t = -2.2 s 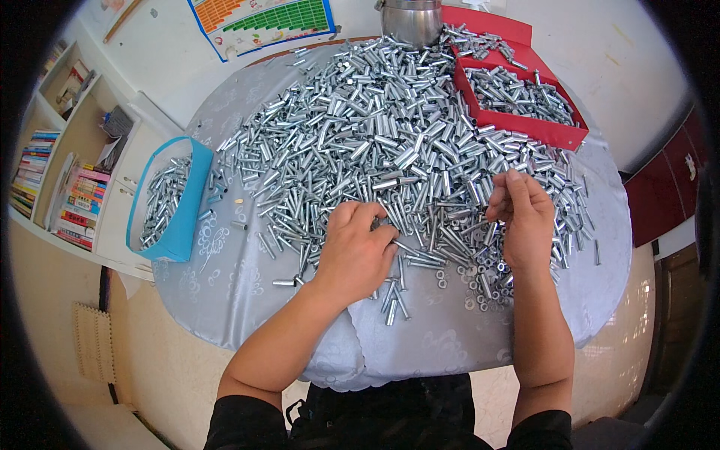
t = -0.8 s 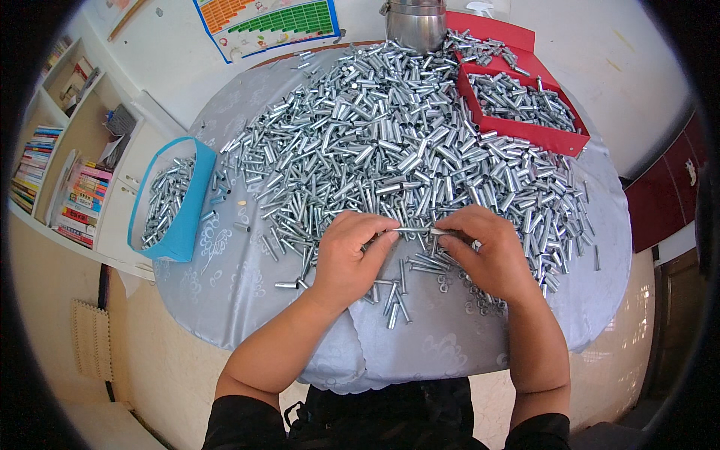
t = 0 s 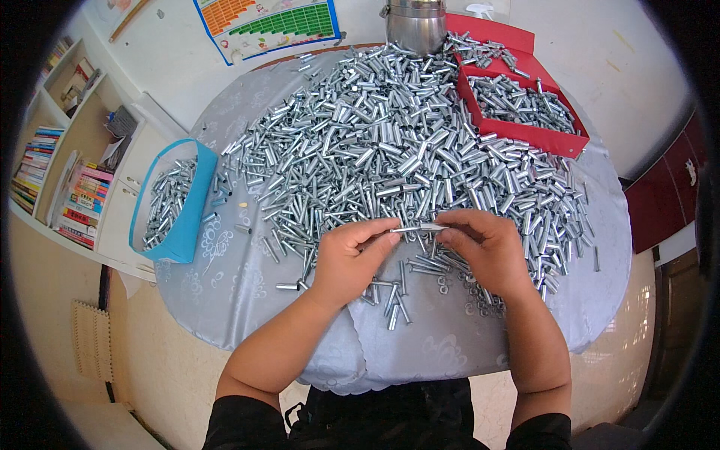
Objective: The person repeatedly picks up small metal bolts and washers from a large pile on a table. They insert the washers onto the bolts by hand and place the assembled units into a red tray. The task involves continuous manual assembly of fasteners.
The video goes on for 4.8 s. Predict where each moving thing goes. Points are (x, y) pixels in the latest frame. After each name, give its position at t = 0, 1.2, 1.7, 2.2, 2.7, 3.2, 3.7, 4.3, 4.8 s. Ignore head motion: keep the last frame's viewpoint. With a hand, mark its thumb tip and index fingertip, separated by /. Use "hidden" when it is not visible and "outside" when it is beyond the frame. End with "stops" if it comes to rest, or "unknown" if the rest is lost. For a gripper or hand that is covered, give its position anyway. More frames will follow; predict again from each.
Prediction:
steel sleeve tube: (433, 227) (415, 240) (401, 225) (402, 227) (403, 228) (406, 231) (409, 235) stops
left hand: (394, 241)/(395, 226) (405, 250)/(410, 235) (392, 234)/(396, 221) (393, 235)/(397, 224) (394, 236)/(397, 225) (397, 241)/(400, 228) stops
right hand: (447, 237)/(444, 223) (438, 250)/(440, 245) (468, 246)/(465, 241) (478, 279)/(471, 276) (487, 273)/(481, 265) (472, 260)/(470, 256) (448, 276)/(450, 270) (451, 235)/(451, 234) (441, 245)/(442, 240)

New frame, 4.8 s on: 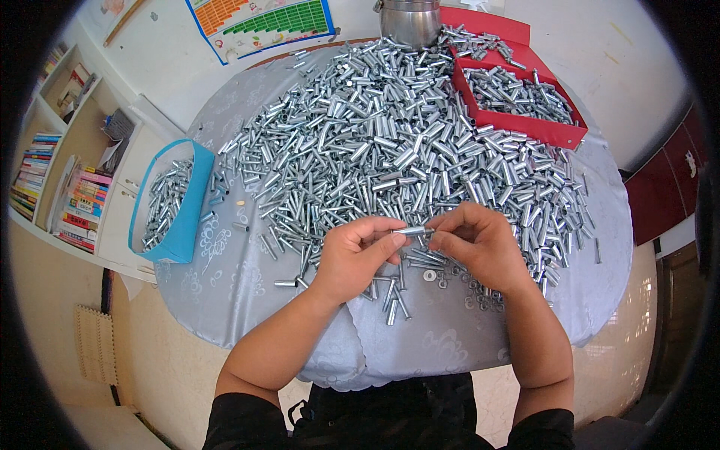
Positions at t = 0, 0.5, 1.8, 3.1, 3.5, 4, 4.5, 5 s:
steel hex nut: (442, 285) (442, 285) (442, 285) (442, 285) (441, 260) (439, 230) stops
right hand: (438, 239)/(439, 234) (434, 243)/(431, 228) (444, 234)/(447, 230) (437, 243)/(432, 228) (447, 292)/(457, 284) (445, 243)/(444, 231) (437, 238)/(437, 228) (442, 220)/(446, 238)

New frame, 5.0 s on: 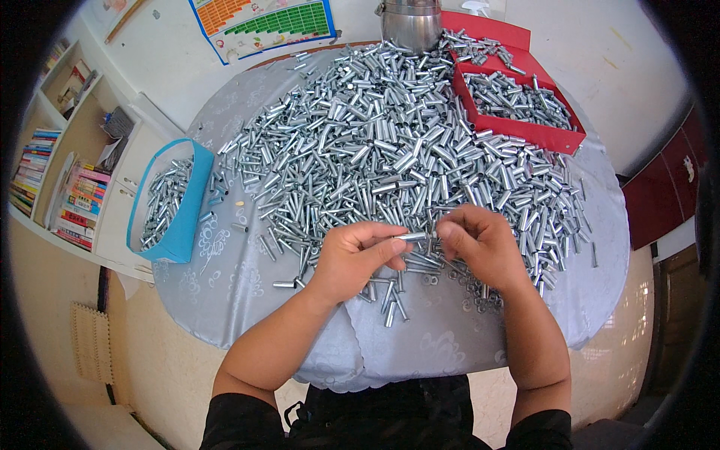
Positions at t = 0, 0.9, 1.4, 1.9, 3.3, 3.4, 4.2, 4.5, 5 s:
steel bolt: hidden hidden hidden hidden (423, 271) (423, 271) (416, 266) (414, 246) (416, 240)
left hand: (399, 244)/(403, 233) (397, 243)/(403, 233) (398, 243)/(404, 230) (397, 246)/(403, 232) (405, 260)/(408, 249) (406, 264)/(409, 253) (402, 270)/(397, 261) (402, 253)/(398, 245) (396, 242)/(396, 228)
right hand: (441, 223)/(445, 241) (436, 242)/(440, 248) (432, 238)/(434, 236) (431, 245)/(429, 239) (505, 178)/(487, 184) (505, 178)/(487, 184) (483, 200)/(481, 210) (482, 277)/(493, 265) (460, 244)/(455, 228)

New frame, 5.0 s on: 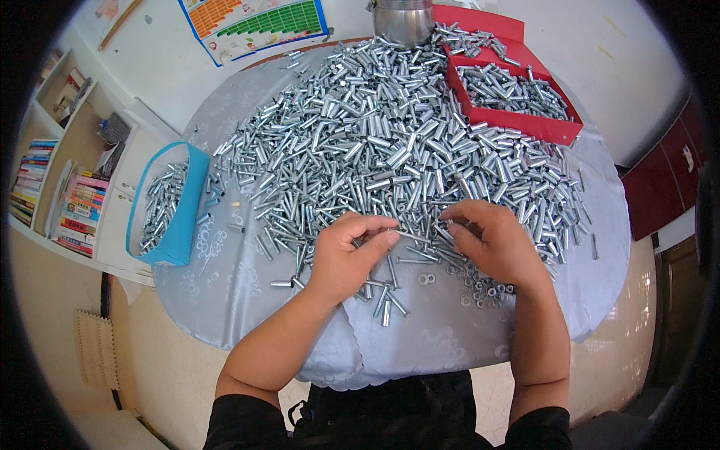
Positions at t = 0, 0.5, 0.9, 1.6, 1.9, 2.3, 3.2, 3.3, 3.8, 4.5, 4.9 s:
steel bolt: (412, 236) (405, 227) (403, 231) (405, 231) (394, 218) (395, 222) (402, 224) (402, 224) (405, 229) (403, 234) (406, 228)
steel sleeve tube: (449, 222) (430, 233) (423, 234) (409, 230) (391, 217) (393, 222) (400, 224) (399, 224) (402, 229) stops
small steel washer: (431, 278) (431, 278) (431, 278) (431, 278) hidden hidden (427, 222) (424, 224) (420, 229) hidden hidden
left hand: (392, 239)/(392, 224) (383, 230)/(382, 217) (386, 233)/(386, 220) (394, 242)/(398, 225) (378, 225)/(382, 213) (380, 229)/(385, 215) (386, 231)/(392, 217) (386, 232)/(391, 217) (388, 235)/(395, 222) (390, 243)/(394, 229) (388, 235)/(395, 223)
right hand: (456, 238)/(450, 223) (441, 243)/(434, 227) (436, 243)/(429, 227) (434, 236)/(434, 229) (434, 278)/(434, 269) (432, 283)/(431, 278) (433, 234)/(436, 226) (431, 236)/(435, 229) (430, 240)/(428, 223) (433, 239)/(426, 217) (434, 242)/(434, 219)

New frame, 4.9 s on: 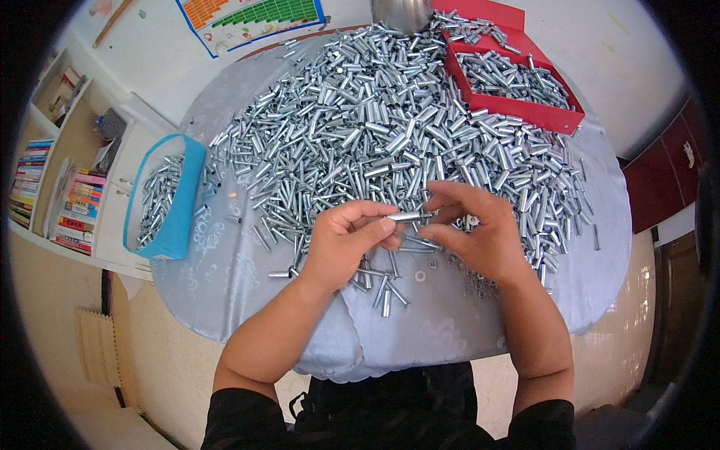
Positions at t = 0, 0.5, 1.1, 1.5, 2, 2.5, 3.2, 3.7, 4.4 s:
right hand: (435, 230)/(434, 206) (456, 252)/(458, 253) (445, 251)/(433, 249) (439, 246)/(431, 241) (438, 247)/(436, 244) (433, 248)/(438, 246) (432, 221)/(433, 214) stops

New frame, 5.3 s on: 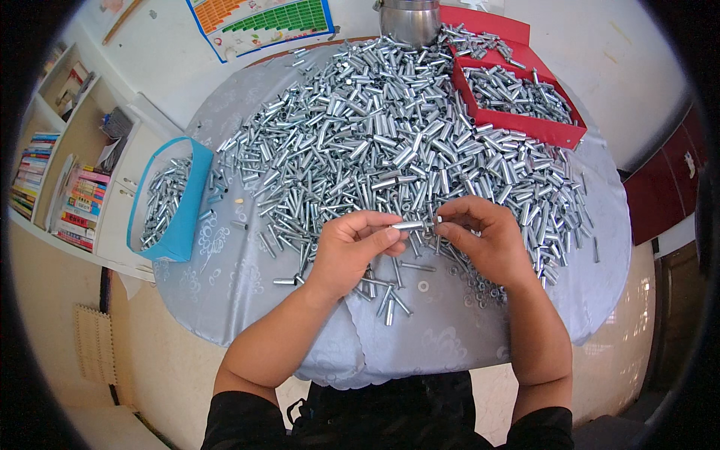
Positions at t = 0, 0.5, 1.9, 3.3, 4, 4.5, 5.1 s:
left hand: (393, 233)/(399, 220) (394, 234)/(400, 221) (394, 236)/(400, 222) (396, 242)/(403, 229) (363, 212)/(367, 195) (397, 244)/(412, 235) (401, 253)/(405, 239)
right hand: (443, 231)/(442, 217) (435, 231)/(436, 223) (433, 238)/(434, 219) (430, 235)/(429, 230) (539, 159)/(522, 153) (519, 169)/(504, 176) (519, 168)/(505, 176)

